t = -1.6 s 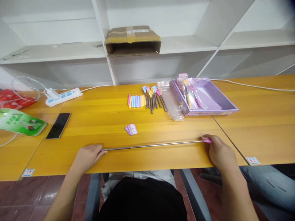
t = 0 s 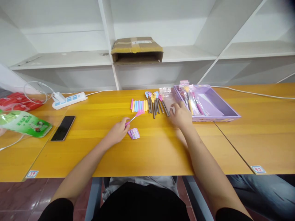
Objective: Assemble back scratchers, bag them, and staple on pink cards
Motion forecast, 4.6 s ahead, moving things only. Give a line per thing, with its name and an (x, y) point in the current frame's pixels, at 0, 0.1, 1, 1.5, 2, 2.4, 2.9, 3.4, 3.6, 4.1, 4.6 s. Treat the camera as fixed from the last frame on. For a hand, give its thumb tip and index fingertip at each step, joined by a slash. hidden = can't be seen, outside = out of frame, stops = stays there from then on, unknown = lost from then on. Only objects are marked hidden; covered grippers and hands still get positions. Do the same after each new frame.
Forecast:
pink telescopic back scratcher with grip: (133, 118) (127, 117) (133, 121) (140, 128) (157, 118) (142, 130) (142, 131) (139, 133) (139, 133) (132, 125) (130, 125)
clear plastic bag: (170, 101) (170, 102) (146, 113) (134, 121) (113, 112) (107, 112) (115, 113) (117, 114) (115, 114) (104, 115) (107, 114)
left hand: (129, 125)/(130, 121) (125, 123)/(126, 119) (136, 132)/(137, 133) (142, 142)/(141, 144) (127, 124)/(127, 127) (121, 119)/(120, 122) (126, 122)/(126, 124) (131, 126)/(133, 129) (127, 123)/(128, 125) (114, 114)/(118, 120) (119, 117)/(121, 123)
right hand: (170, 109)/(171, 108) (173, 110)/(176, 107) (150, 120)/(149, 123) (139, 131)/(138, 131) (157, 117)/(153, 118) (144, 133)/(144, 137) (144, 133)/(147, 139) (140, 135)/(143, 141) (140, 135)/(141, 137) (147, 133)/(140, 130) (146, 134)/(138, 132)

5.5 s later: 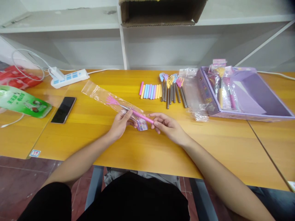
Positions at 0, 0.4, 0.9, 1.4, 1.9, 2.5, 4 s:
pink telescopic back scratcher with grip: (130, 110) (129, 110) (127, 109) (130, 111) (133, 113) (134, 113) (137, 143)
clear plastic bag: (113, 103) (122, 105) (125, 107) (126, 106) (127, 106) (128, 105) (137, 142)
left hand: (133, 110)/(134, 114) (140, 117)/(141, 120) (140, 117)/(140, 120) (146, 125)/(144, 129) (150, 134)/(147, 133) (150, 133)/(147, 132) (133, 114)/(133, 115)
right hand: (153, 122)/(149, 116) (148, 128)/(148, 116) (148, 139)/(148, 120) (150, 133)/(150, 131) (149, 129)/(150, 125) (148, 128)/(151, 133) (149, 148)/(147, 152)

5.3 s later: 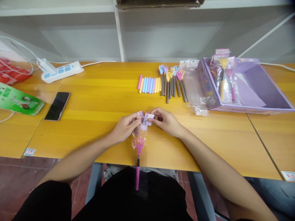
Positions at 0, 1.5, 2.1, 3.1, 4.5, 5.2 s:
pink label card: (148, 119) (147, 122) (147, 124) (147, 126) (147, 128) (145, 132)
left hand: (141, 120)/(139, 126) (146, 131)/(147, 126) (146, 132)/(148, 127) (145, 132)/(148, 122) (145, 130)/(145, 128) (149, 143)/(148, 128)
right hand: (148, 119)/(151, 118) (152, 122)/(150, 117) (151, 125)/(146, 120) (152, 121)/(152, 121) (147, 130)/(150, 131) (150, 134)/(148, 131)

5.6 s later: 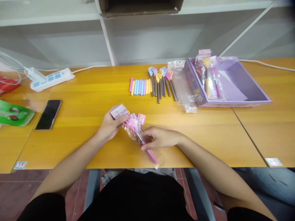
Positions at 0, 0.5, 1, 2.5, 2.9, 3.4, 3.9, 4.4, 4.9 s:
pink telescopic back scratcher with grip: (141, 141) (237, 56) (216, 81) stops
clear plastic bag: (138, 138) (241, 47) (215, 80) stops
pink label card: (119, 112) outside hidden hidden hidden hidden hidden hidden hidden
pink claw back scratcher with metal rod: (171, 86) (171, 86) (171, 86) (187, 66) (177, 70) (169, 117) (169, 118) (169, 120) (166, 122)
pink handle grip: (131, 84) (131, 84) (131, 84) (124, 88) (127, 111) (132, 118) (132, 121) (131, 121) (133, 127)
left hand: (129, 116)/(123, 111) (124, 118)/(126, 116) (127, 120)/(128, 121) (124, 94)/(121, 93) (126, 116)/(125, 114) (128, 121)/(132, 118) (128, 123)/(132, 120) (128, 124)/(133, 121) (133, 132)/(137, 123)
right hand: (141, 149)/(144, 143) (229, 70)/(224, 64) (226, 81)/(221, 76) (181, 79)/(179, 86) (172, 85)/(169, 90) (159, 109)/(151, 114) (159, 113)/(155, 118) (157, 115)/(152, 121) (157, 114)/(143, 116)

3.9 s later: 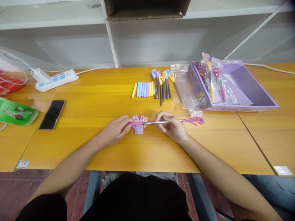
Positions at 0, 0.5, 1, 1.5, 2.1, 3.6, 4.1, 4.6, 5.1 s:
pink claw back scratcher with metal rod: (173, 122) (173, 123) (169, 126) (163, 131) (158, 128) (155, 129) (155, 142) (156, 147) (169, 141)
pink handle grip: (135, 123) (134, 123) (136, 129) (140, 132) (135, 129) (135, 130) (138, 139) hidden hidden
left hand: (131, 125)/(135, 123) (131, 126)/(136, 124) (136, 134)/(140, 125) (138, 142)/(144, 128) (133, 132)/(139, 129) (137, 132)/(138, 130) (138, 140)/(138, 136) (134, 146)/(135, 140) (100, 142)/(106, 139)
right hand: (163, 116)/(158, 121) (160, 118)/(155, 124) (161, 117)/(146, 119) (157, 122)/(138, 117) (168, 118)/(148, 121) (158, 126)/(149, 126) (161, 140)/(150, 134) (165, 142)/(158, 135) (226, 135)/(221, 131)

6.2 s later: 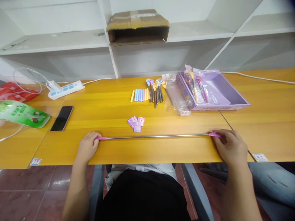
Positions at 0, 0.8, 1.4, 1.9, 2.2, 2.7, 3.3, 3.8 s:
pink claw back scratcher with metal rod: (160, 136) (159, 136) (155, 135) (150, 140) (150, 141) (149, 142) (146, 143) (146, 143)
pink handle grip: (100, 138) (100, 138) (120, 137) (134, 141) (134, 141) (135, 140) (126, 139) (125, 139)
left hand: (97, 138)/(100, 139) (95, 139)/(101, 139) (114, 138)/(121, 138) (127, 141)/(132, 143) (127, 141)/(132, 143) (132, 144)/(136, 140) (136, 144)/(143, 140) (138, 144)/(142, 141)
right hand: (214, 135)/(213, 132) (214, 134)/(213, 133) (181, 137)/(177, 133) (157, 140)/(155, 139) (157, 140)/(154, 140) (156, 143)/(156, 143) (154, 145)/(155, 148) (152, 144)/(154, 147)

